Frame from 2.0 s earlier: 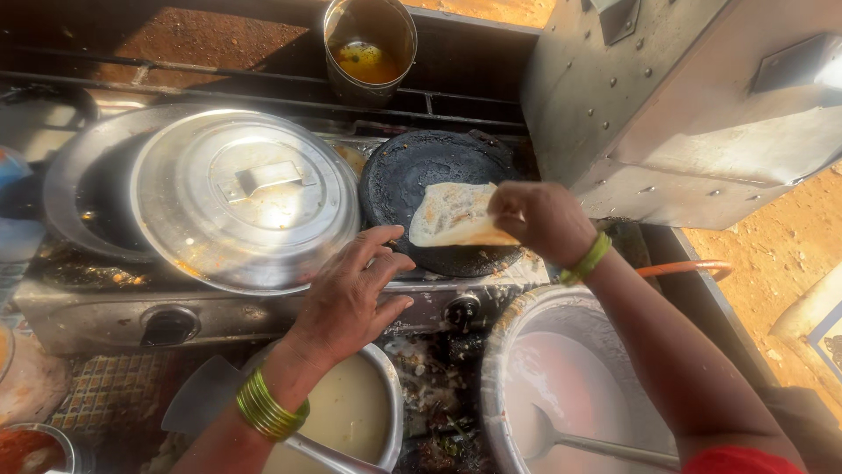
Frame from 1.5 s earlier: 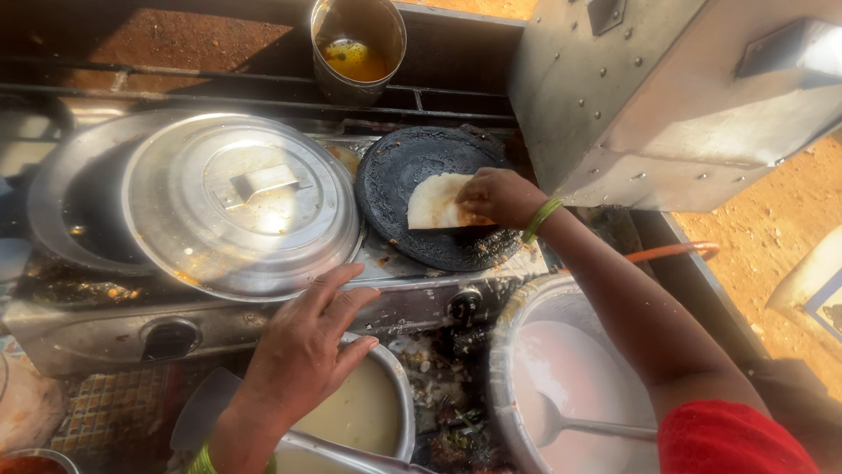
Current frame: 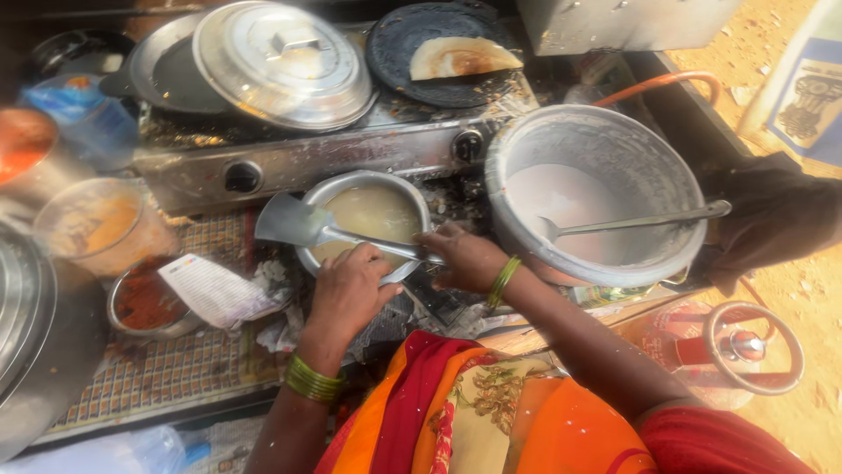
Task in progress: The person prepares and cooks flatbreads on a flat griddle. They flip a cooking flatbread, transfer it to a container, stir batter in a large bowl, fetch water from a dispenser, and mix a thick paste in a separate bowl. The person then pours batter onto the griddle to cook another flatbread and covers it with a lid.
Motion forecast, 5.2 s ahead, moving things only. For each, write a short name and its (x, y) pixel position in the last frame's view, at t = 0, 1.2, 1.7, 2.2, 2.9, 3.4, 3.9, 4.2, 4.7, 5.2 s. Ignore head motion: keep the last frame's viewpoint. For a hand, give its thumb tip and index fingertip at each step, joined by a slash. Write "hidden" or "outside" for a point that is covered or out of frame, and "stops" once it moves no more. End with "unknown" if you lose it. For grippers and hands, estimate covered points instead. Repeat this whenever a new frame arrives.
folded white dosa: (463, 58) (456, 53) (468, 50) (456, 52) (66, 187) outside outside stops
steel spatula: (353, 237) (516, 94) (489, 108) (505, 89) (156, 253) outside (333, 224) (326, 229) stops
domed steel lid with handle: (282, 63) (282, 63) (282, 63) (282, 63) (282, 63) (282, 63) (282, 63) (282, 63) (301, 57) (201, 110)
left hand: (400, 291)/(388, 271) (435, 235)/(411, 194) (440, 235)/(413, 196) (390, 210)/(361, 192) (23, 215)/(60, 210) outside outside (255, 227)/(227, 213) (36, 333)/outside (86, 347)/outside
right hand: (434, 286)/(414, 241) (560, 139)/(547, 123) (534, 160)/(516, 142) (540, 123)/(525, 101) (325, 238)/(298, 220) (201, 310)/(179, 297) (451, 267)/(439, 244) (405, 211)/(403, 189) (313, 33)/(303, 25) (154, 80)/(179, 85)

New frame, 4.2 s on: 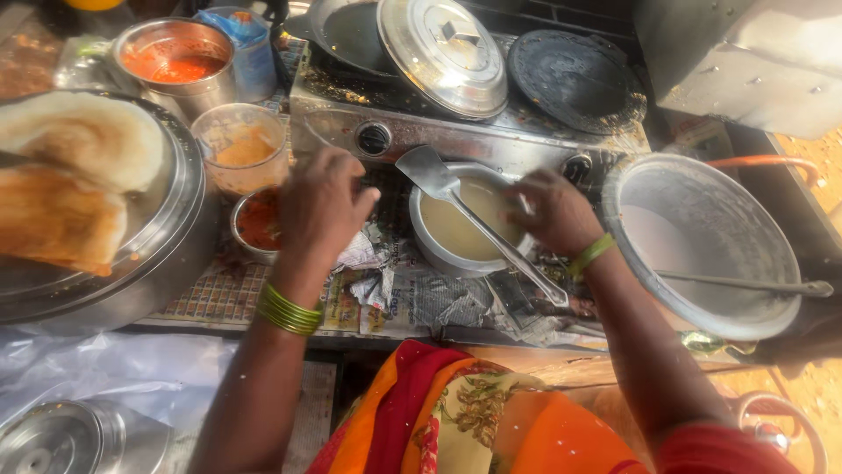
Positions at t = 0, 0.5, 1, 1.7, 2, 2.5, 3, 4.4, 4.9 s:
domed steel lid with handle: (442, 53) (441, 51) (351, 74) (370, 112) (224, 40) (22, 199) (137, 195) hidden hidden
long steel ladle: (730, 282) (730, 282) (730, 282) (730, 282) (730, 282) (730, 282) (730, 282) (738, 282) (735, 253)
black stove knob: (576, 170) hidden hidden hidden hidden hidden (581, 167) (594, 169) (594, 169)
left hand: (374, 193)/(354, 172) (165, 233)/(96, 217) (197, 258)/(69, 263) (209, 265)/(93, 268) (210, 267)/(98, 279) (180, 335)/(84, 357) (401, 227)/(394, 227) (631, 293)/(597, 212) (642, 296)/(600, 210)
right hand: (505, 217)/(506, 197) (452, 33)/(444, 24) (313, 36)/(327, 46) (363, 129)/(348, 119) (252, 34)/(219, 2) (22, 165)/outside (531, 172)/(542, 163) (723, 264)/(704, 270) (722, 254)/(701, 249)

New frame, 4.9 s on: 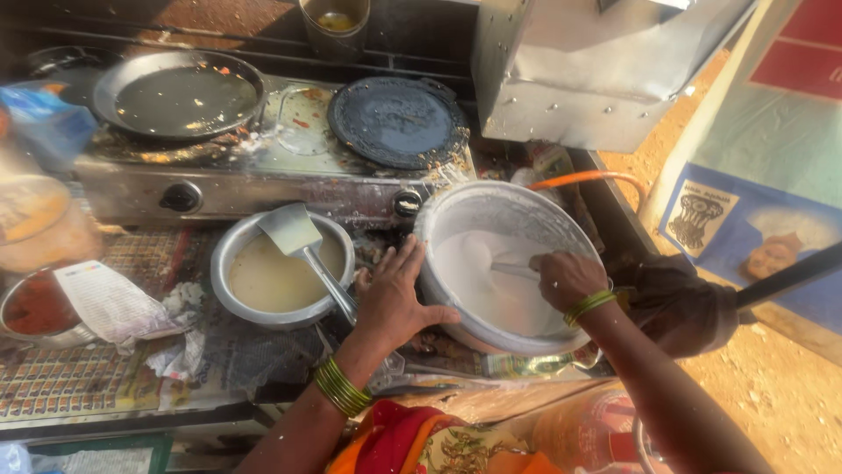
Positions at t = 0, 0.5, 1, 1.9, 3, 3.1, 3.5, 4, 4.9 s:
long steel ladle: (524, 271) (554, 303) (545, 262) (533, 261) (523, 314) (497, 289) (559, 306) (554, 257) (619, 244)
left hand: (459, 324)/(419, 243) (453, 323)/(420, 236) (445, 334)/(413, 238) (444, 329)/(411, 232) (459, 343)/(423, 243) (459, 342)/(423, 244) (463, 340)/(426, 244) (458, 342)/(418, 245) (459, 334)/(414, 240)
right hand: (547, 271)/(533, 267) (581, 283)/(574, 293) (567, 247)/(566, 256) (546, 254)/(545, 260) (558, 318)/(552, 315) (527, 300)/(521, 291) (597, 304)/(591, 313) (577, 262)/(574, 265) (665, 278)/(663, 267)

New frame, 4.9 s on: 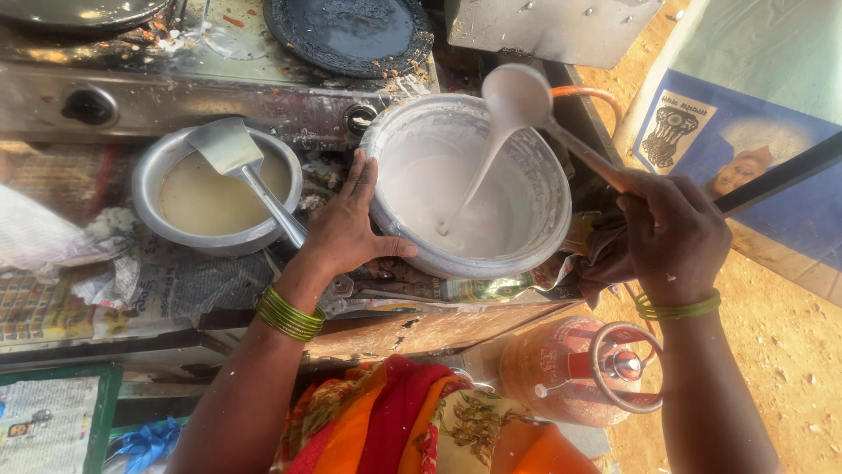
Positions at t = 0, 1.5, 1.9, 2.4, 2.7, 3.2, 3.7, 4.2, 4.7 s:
long steel ladle: (576, 145) (528, 159) (509, 196) (482, 198) (540, 137) (544, 203) (458, 216) (514, 205) (488, 201)
large batter pot: (466, 184) (471, 189) (469, 190) (470, 190) (471, 188) (458, 170) (442, 174) (442, 180) (457, 187)
right hand: (628, 193)/(627, 181) (578, 182)/(568, 175) (529, 193)/(528, 202) (518, 225)/(512, 198) (570, 194)/(580, 176) (570, 201)/(570, 210) (483, 236)/(482, 216) (547, 238)/(536, 223) (512, 203)/(511, 211)

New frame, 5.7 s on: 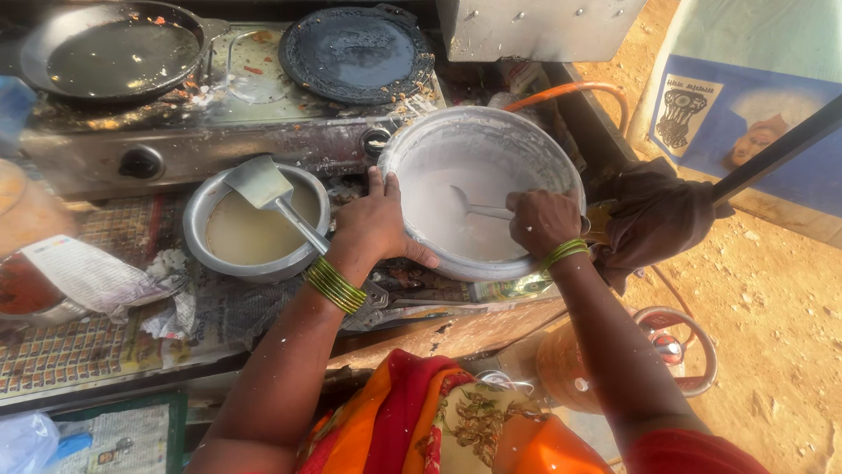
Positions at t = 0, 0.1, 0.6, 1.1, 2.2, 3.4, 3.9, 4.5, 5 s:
large batter pot: (480, 192) (477, 192) (464, 194) (340, 252) hidden hidden hidden hidden hidden
left hand: (431, 272)/(384, 173) (433, 273)/(384, 173) (446, 262)/(399, 174) (47, 427)/outside outside outside outside outside outside
right hand: (525, 215)/(515, 216) (514, 225)/(507, 216) (532, 186)/(534, 193) (152, 305)/(123, 301) outside outside outside unknown

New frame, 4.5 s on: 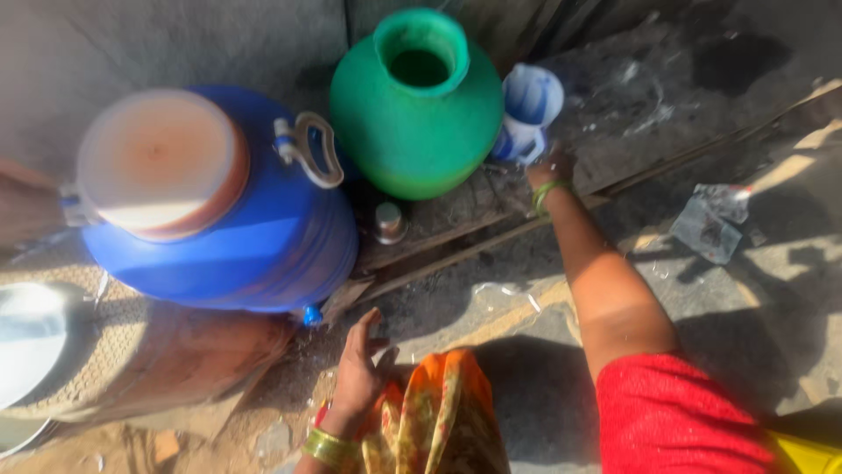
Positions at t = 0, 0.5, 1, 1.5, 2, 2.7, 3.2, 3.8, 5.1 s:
blue and white plastic jug: (526, 113) (582, 178) (429, 394) (355, 382) (302, 378) (328, 353) (332, 341) (333, 348) (345, 346)
small blue dispenser tap: (311, 315) (311, 315) (311, 315) (311, 315) (311, 315) (328, 321) (327, 325) (327, 321) (336, 322)
left hand: (395, 355)/(375, 311) (347, 353)/(336, 360) (360, 367)/(354, 360) (271, 349)/(267, 346) (296, 386)/(332, 387) (346, 351)/(334, 374) (346, 353)/(339, 362) (345, 354)/(333, 374) (346, 366)/(337, 380)
right hand: (517, 156)/(541, 144) (613, 197)/(611, 199) (424, 378)/(437, 367) (317, 344)/(341, 326) (338, 408)/(318, 403) (351, 297)/(328, 310) (326, 326)/(333, 314) (316, 317)/(332, 314) (353, 383)/(350, 369)

